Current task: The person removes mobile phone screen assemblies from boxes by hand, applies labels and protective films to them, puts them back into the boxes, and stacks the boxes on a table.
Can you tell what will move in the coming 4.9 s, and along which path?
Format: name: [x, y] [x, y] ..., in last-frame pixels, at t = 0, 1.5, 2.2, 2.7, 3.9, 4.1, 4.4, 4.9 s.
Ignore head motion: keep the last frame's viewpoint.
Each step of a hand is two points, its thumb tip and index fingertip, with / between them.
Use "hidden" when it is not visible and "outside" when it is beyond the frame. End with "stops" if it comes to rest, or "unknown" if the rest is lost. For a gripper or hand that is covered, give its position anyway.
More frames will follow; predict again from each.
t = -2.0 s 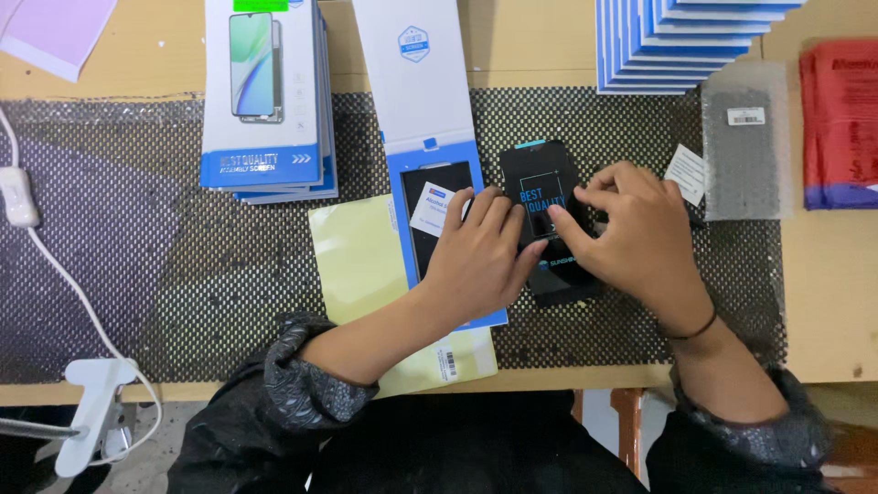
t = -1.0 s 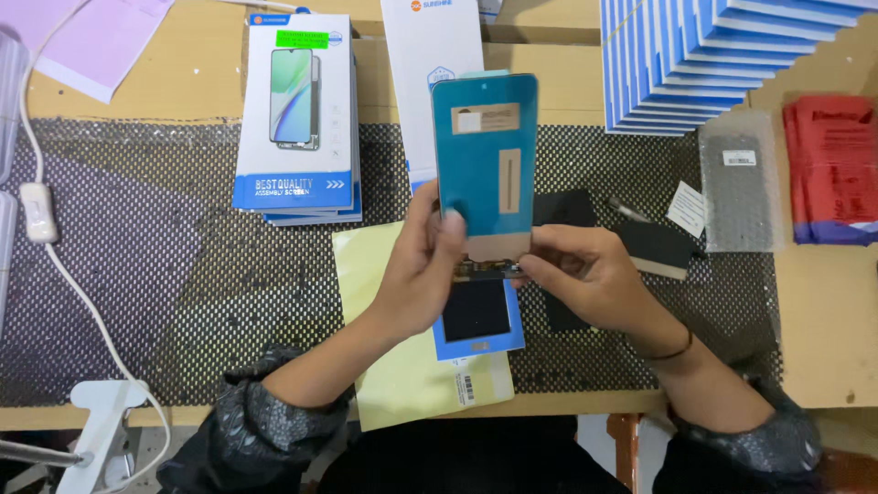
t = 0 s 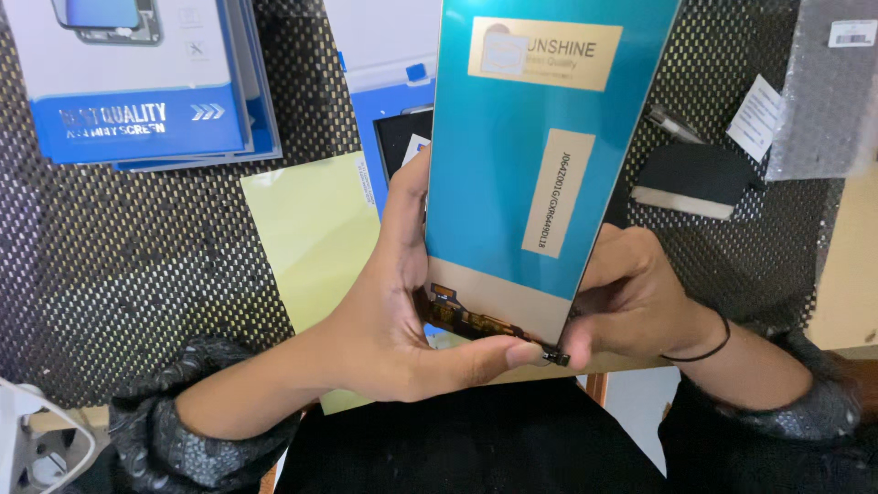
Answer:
phone screen assembly: [535, 158] [546, 184] [518, 176] [521, 178] [503, 164] [491, 165] [496, 170] [492, 152]
left hand: [523, 346]/[468, 139] [494, 348]/[461, 147] [500, 323]/[453, 135] [511, 325]/[457, 143] [502, 289]/[437, 139] [500, 284]/[437, 139] [509, 299]/[436, 134] [516, 274]/[450, 141]
right hand: [569, 360]/[523, 300] [577, 351]/[548, 313] [562, 351]/[563, 351] [573, 357]/[562, 334] [544, 289]/[533, 256] [557, 295]/[552, 230] [552, 293]/[530, 257] [532, 278]/[521, 271]

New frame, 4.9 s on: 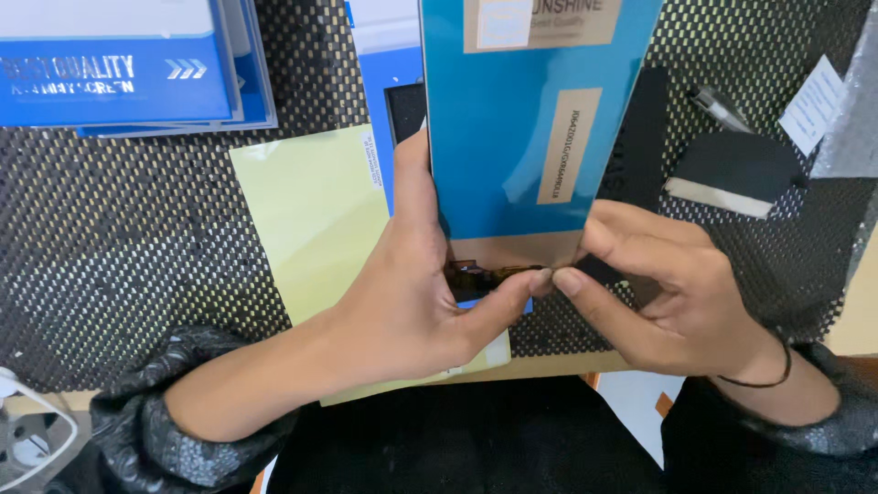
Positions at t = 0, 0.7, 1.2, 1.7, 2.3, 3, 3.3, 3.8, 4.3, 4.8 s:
phone screen assembly: [528, 130] [537, 121] [570, 172] [596, 282] [580, 299] [574, 217] [169, 8] outside outside outside
blue and white flip-lid screen box: [395, 103] [395, 103] [395, 103] [395, 103] [395, 103] [395, 103] [448, 223] [507, 135] [509, 118] [509, 118]
left hand: [550, 276]/[482, 115] [545, 284]/[524, 135] [513, 299]/[567, 145] [586, 414]/[600, 402] [572, 381]/[568, 369] [522, 306]/[590, 190] [67, 66]/outside [24, 22]/outside [120, 27]/outside [92, 43]/outside
right hand: [562, 277]/[548, 267] [590, 290]/[540, 252] [564, 312]/[566, 331] [677, 376]/[646, 356] [660, 383]/[639, 352] [588, 349]/[580, 345] [462, 350]/[466, 312] [506, 284]/[503, 238] [363, 178]/[384, 113] [373, 213]/[385, 161]

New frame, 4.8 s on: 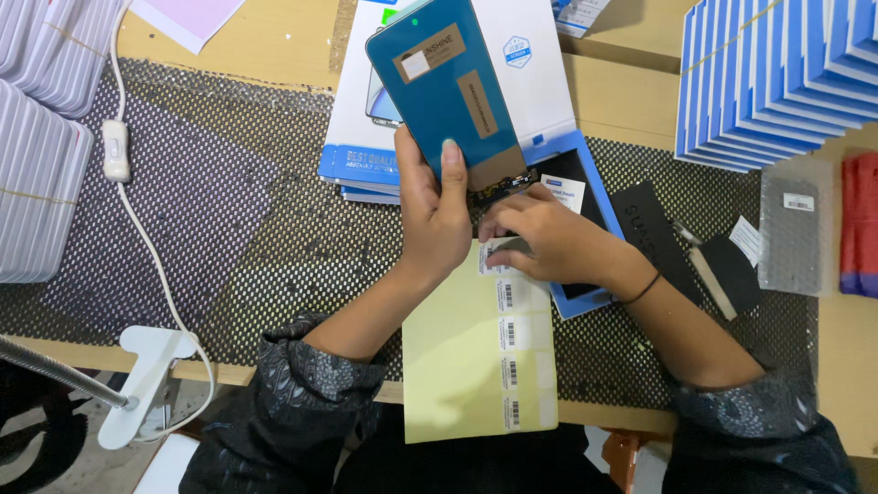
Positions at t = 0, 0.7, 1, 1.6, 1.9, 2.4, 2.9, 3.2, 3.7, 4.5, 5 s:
phone screen assembly: [450, 99] [459, 111] [466, 110] [487, 119] [490, 122] [509, 130] [518, 134] [500, 129] [496, 132] [497, 128] [503, 124]
yellow barcode label sheet: [479, 340] [479, 340] [479, 340] [479, 340] [479, 340] [451, 343] [457, 345] [463, 347] [465, 346] [459, 345] [467, 344]
small barcode label: [487, 259] [487, 259] [487, 259] hidden hidden hidden hidden hidden hidden hidden [576, 291]
left hand: [446, 149]/[442, 104] [462, 172]/[460, 137] [468, 174]/[464, 137] [469, 177]/[473, 158] [475, 180]/[481, 160] [480, 187]/[487, 168] [492, 191]/[487, 167] [482, 196]/[483, 173] [483, 191]/[483, 166] [490, 188]/[492, 169] [494, 180]/[498, 140]
right hand: [481, 267]/[492, 238] [486, 259]/[477, 242] [486, 262]/[481, 246] [499, 259]/[500, 252] [502, 252]/[501, 249] [501, 260]/[504, 259] [507, 258]/[509, 255] [507, 251]/[506, 248] [498, 253]/[501, 254] [494, 257]/[492, 254] [538, 301]/[536, 296]

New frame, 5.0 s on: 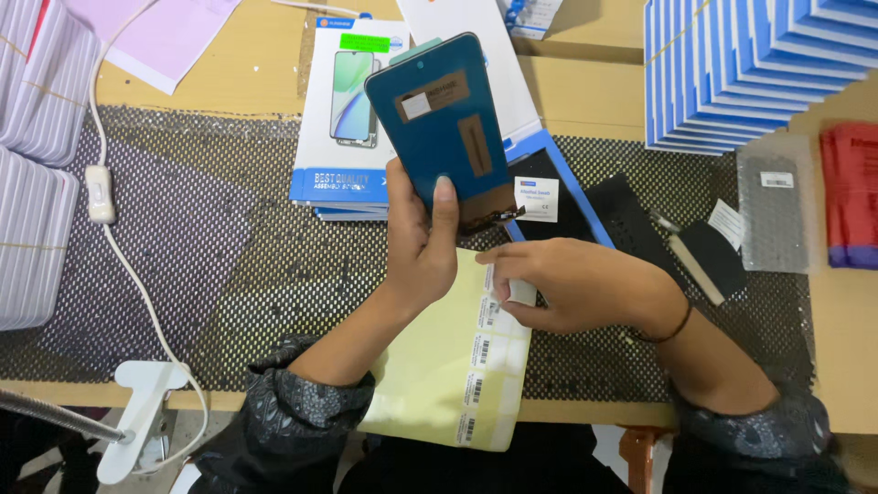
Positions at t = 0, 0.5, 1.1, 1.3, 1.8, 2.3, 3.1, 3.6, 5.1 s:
phone screen assembly: [446, 133] [522, 159] [538, 201] [536, 215] [538, 224] [550, 231] [624, 289] [637, 204] [542, 235]
blue and white flip-lid screen box: [549, 209] [549, 209] [549, 209] [549, 209] [549, 209] [549, 209] [549, 209] [548, 216] [519, 241]
alcohol swab packet: [536, 199] [536, 199] [536, 199] [536, 199] [536, 199] [536, 199] [536, 199] [536, 199] [517, 217]
small barcode label: [519, 291] [578, 248] [548, 273] [528, 264] [523, 258] [533, 263] [574, 307] hidden hidden
left hand: [443, 188]/[444, 148] [505, 217]/[496, 146] [522, 223]/[506, 208] [486, 219]/[499, 235] [479, 240]/[504, 246] [487, 239]/[520, 242] [568, 324]/[586, 256] [569, 323]/[560, 282] [522, 225]/[505, 208]
right hand: [510, 301]/[510, 296] [588, 247]/[597, 243] [552, 268]/[569, 246] [538, 266]/[563, 251] [528, 258]/[580, 245] [504, 269]/[551, 194] [636, 232]/[600, 223] [652, 161]/[661, 125] [539, 205]/[550, 161]

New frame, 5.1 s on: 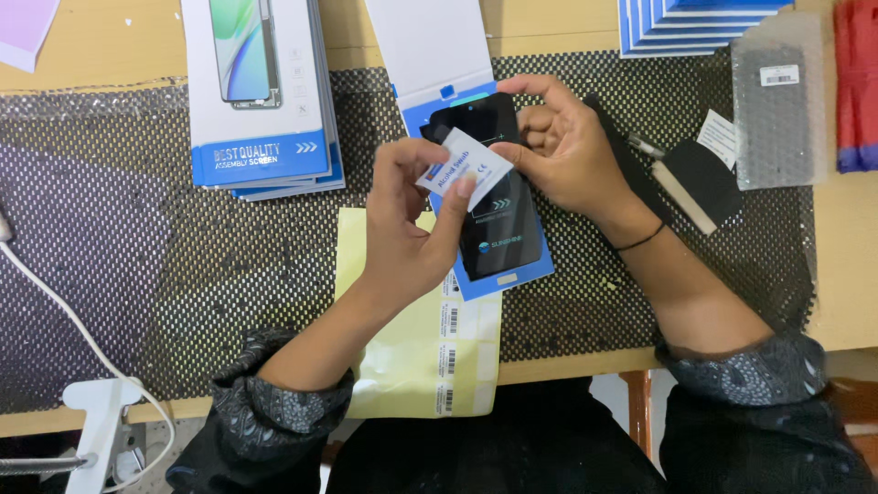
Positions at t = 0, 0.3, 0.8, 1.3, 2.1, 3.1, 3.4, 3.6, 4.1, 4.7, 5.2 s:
phone screen assembly: [487, 192] [516, 171] [480, 164] [498, 187] [498, 187] hidden hidden hidden hidden hidden hidden
alcohol swab packet: [465, 169] [440, 160] [493, 195] [503, 196] [481, 178] [435, 170] [474, 189] [470, 176] [498, 185] [485, 164] [463, 179]
black foam sheet: [624, 158] [624, 158] [624, 158] [609, 178] [608, 181] [487, 205] stops
left hand: [464, 182]/[441, 163] [441, 173]/[403, 159] [487, 203]/[482, 189] [490, 209]/[492, 194] [472, 187]/[473, 167] [434, 176]/[411, 159] [475, 197]/[476, 170] [464, 186]/[467, 160] [476, 192]/[490, 163] [474, 197]/[492, 164] [427, 197]/[414, 165]
right hand: [490, 150]/[499, 93] [528, 118]/[538, 68] [477, 155]/[487, 96] [591, 128]/[603, 85] [578, 131]/[588, 81] [465, 115]/[469, 102] [468, 163]/[468, 106] [510, 208]/[474, 125] [526, 135]/[505, 69] [506, 88]/[500, 27] [495, 83]/[498, 48]

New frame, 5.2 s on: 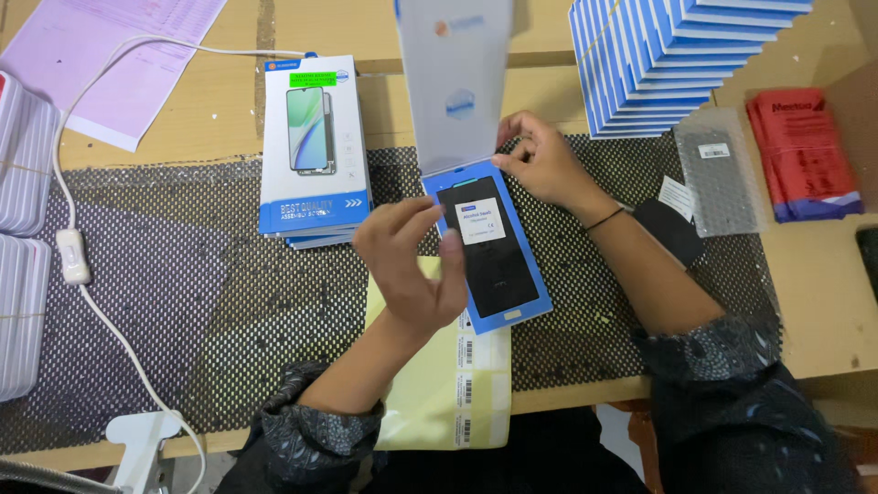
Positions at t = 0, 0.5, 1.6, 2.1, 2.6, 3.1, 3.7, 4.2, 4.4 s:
blue and white flip-lid screen box: [487, 244] [490, 247] [635, 291] [635, 291] [635, 291] [635, 291] [579, 122] [553, 133] [561, 124]
screen box with green sticker: [314, 144] [314, 144] [479, 196] [497, 203] [501, 204] [501, 204] [544, 169] [526, 163] [528, 155]
stack of screen boxes with blue tape: [324, 240] [324, 240] [324, 240] [328, 152] [413, 155] [502, 199] [553, 216] [538, 212] [538, 205]
left hand: [452, 235]/[442, 212] [474, 253]/[443, 254] [518, 264]/[455, 203] [394, 162]/[286, 141] [467, 198]/[385, 158] [485, 172]/[417, 162] [517, 270]/[458, 158] [528, 271]/[456, 160] [529, 275]/[452, 159]
right hand: [494, 160]/[495, 136] [510, 217]/[514, 201] [553, 183]/[532, 175] [526, 196]/[528, 164] [587, 148]/[544, 156] [554, 175]/[547, 210] [548, 246]/[534, 199] [529, 254]/[523, 221] [535, 261]/[530, 212]

